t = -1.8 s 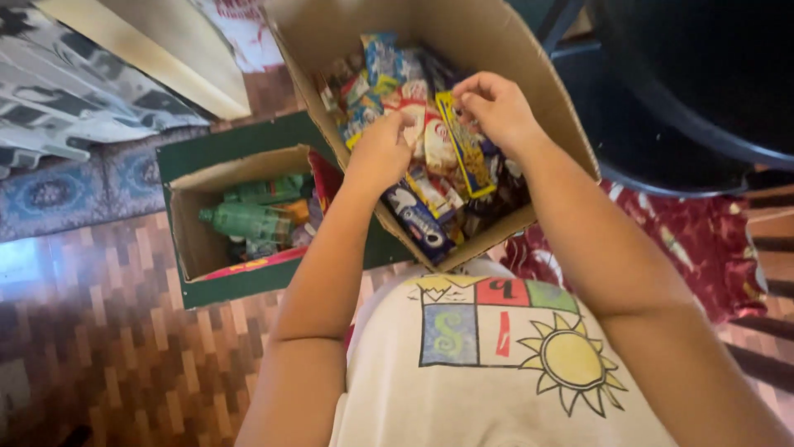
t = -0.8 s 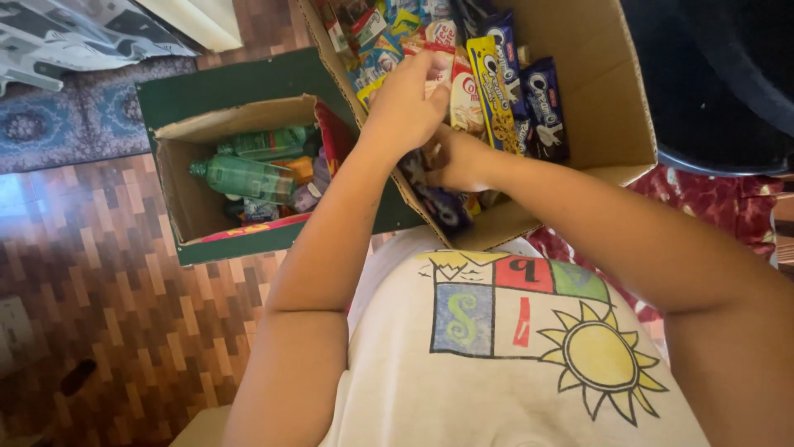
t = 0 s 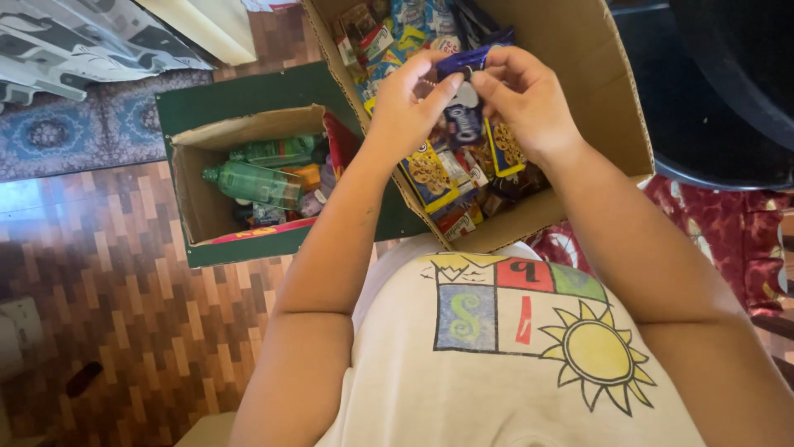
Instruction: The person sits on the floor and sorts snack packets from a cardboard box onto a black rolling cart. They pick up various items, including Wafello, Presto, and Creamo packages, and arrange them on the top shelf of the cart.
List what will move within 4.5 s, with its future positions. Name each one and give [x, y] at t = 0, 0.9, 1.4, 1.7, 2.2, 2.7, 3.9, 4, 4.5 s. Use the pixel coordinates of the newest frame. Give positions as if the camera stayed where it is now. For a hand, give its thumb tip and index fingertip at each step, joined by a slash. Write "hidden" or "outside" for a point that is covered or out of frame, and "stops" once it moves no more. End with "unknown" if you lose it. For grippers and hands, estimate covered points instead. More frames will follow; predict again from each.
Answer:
blue Cream-O cookie packet: [464, 99] [459, 112] [461, 109] [456, 112] [482, 82] [481, 97] [490, 67] [490, 65] [481, 62]
left hand: [457, 81]/[455, 69] [450, 78]/[449, 77] [448, 76]/[444, 78] [438, 70]/[442, 82] [466, 116]/[468, 83] [450, 89]/[451, 67] [429, 61]/[442, 71] [426, 58]/[441, 67] [411, 48]/[414, 73]
right hand: [475, 80]/[475, 64] [482, 77]/[485, 73] [487, 69]/[487, 71] [483, 73]/[482, 72] [540, 32]/[534, 45] [540, 24]/[533, 38] [566, 15]/[551, 21] [567, 15]/[550, 19] [565, 6]/[542, 17]

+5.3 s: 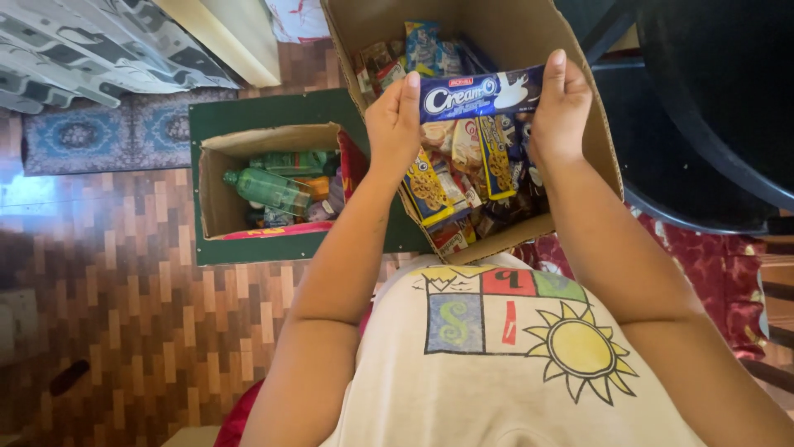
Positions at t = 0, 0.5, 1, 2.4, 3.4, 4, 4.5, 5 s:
blue Cream-O cookie packet: [480, 94] [468, 101] [467, 91] hidden outside outside outside outside
left hand: [414, 78]/[423, 91] [387, 86]/[410, 94] [387, 81]/[399, 102] outside outside outside outside outside
right hand: [560, 53]/[537, 75] [551, 57]/[530, 72] [538, 71]/[535, 77] unknown

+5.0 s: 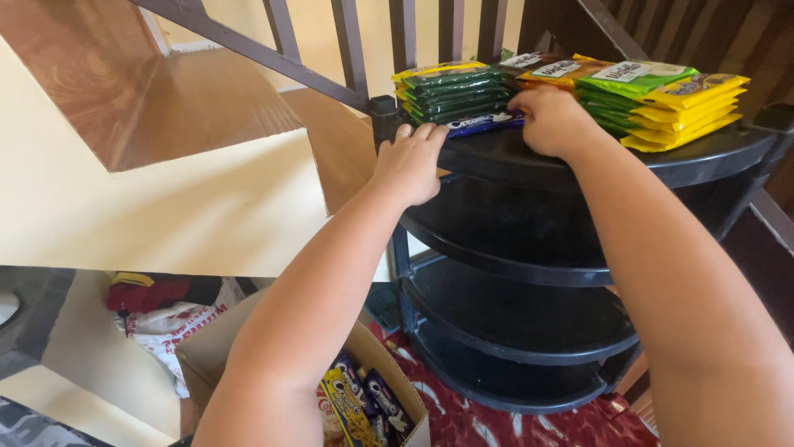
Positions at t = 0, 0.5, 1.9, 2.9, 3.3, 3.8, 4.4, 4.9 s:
blue Cream-O cookie packet: [386, 404] [386, 404] [386, 404] [373, 398] [349, 377] [347, 388] [346, 388] [339, 384]
left hand: [425, 175]/[444, 128] [420, 185]/[443, 130] [334, 411]/[330, 403] [339, 379]/[340, 371] [354, 369]/[359, 360] [347, 373]/[345, 370] [337, 365]/[338, 361] [345, 375]/[342, 367]
right hand: [531, 124]/[509, 111] [497, 104]/[485, 95] [343, 380]/[338, 367] [366, 397]/[359, 387] [352, 349]/[350, 339] [345, 367]/[340, 362] [345, 361]/[346, 360] [341, 368]/[345, 363]

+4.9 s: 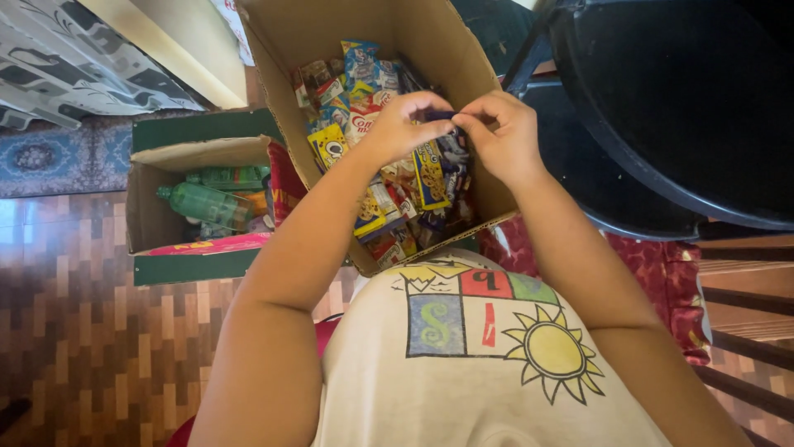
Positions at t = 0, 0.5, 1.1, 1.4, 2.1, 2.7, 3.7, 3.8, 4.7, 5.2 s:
blue Cream-O cookie packet: [447, 134] [430, 104] [471, 110] [481, 110] [479, 144] [486, 124] [483, 113] [481, 111] [463, 101] [473, 104]
left hand: [452, 127]/[451, 117] [413, 80]/[413, 73] [419, 76]/[422, 95] [424, 79]/[416, 103] [443, 181]/[444, 165] [438, 105]/[441, 127] [431, 94]/[420, 112] [426, 91]/[415, 109] [408, 76]/[415, 75] [415, 86]/[422, 88]
right hand: [459, 117]/[465, 113] [453, 128]/[458, 101] [544, 95]/[539, 102] [559, 94]/[551, 108] [537, 105]/[536, 112] [576, 98]/[552, 95] [564, 98]/[549, 112] [556, 97]/[546, 110] [533, 96]/[530, 90] [535, 101]/[550, 85]

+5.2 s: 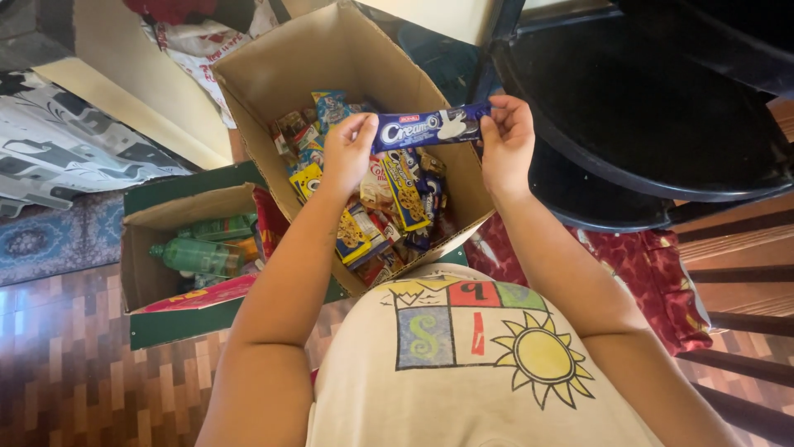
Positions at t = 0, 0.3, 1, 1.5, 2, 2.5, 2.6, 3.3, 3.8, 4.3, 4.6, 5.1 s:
blue Cream-O cookie packet: [429, 128] [430, 127] outside outside outside outside outside outside outside outside outside outside
left hand: [375, 120]/[382, 121] [376, 124]/[382, 121] outside outside outside outside outside outside outside outside outside outside
right hand: [484, 117]/[494, 100] [487, 115]/[498, 99] outside outside outside outside outside outside outside outside outside outside

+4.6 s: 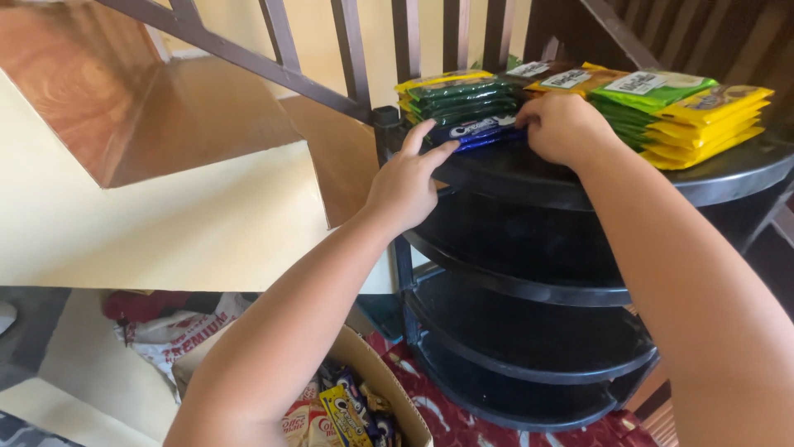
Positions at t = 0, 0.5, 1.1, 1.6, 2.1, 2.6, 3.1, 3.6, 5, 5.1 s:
blue Cream-O cookie packet: [480, 127] [446, 143] hidden hidden hidden hidden hidden hidden hidden hidden
blue Cream-O cookie packet: hidden hidden hidden hidden [380, 442] [383, 438] [299, 389] [313, 414] outside outside
yellow Cream-O cookie packet: [344, 416] [344, 416] [344, 416] [344, 416] [337, 440] outside outside stops
left hand: [420, 184]/[459, 147] [394, 207]/[412, 162] [335, 345]/[340, 308] [325, 416]/[321, 389] outside/[343, 422] outside [300, 378]/[283, 365] [324, 389]/[322, 377] [331, 426]/[329, 421] [330, 426]/[326, 421]
right hand: [536, 126]/[519, 123] [466, 130]/[450, 125] [375, 313]/[363, 310] [340, 396]/[334, 392] [349, 420]/[353, 397] [355, 423]/[369, 418] [325, 393]/[325, 365] [333, 401]/[330, 384] [339, 420]/[338, 414] [338, 422]/[336, 417]

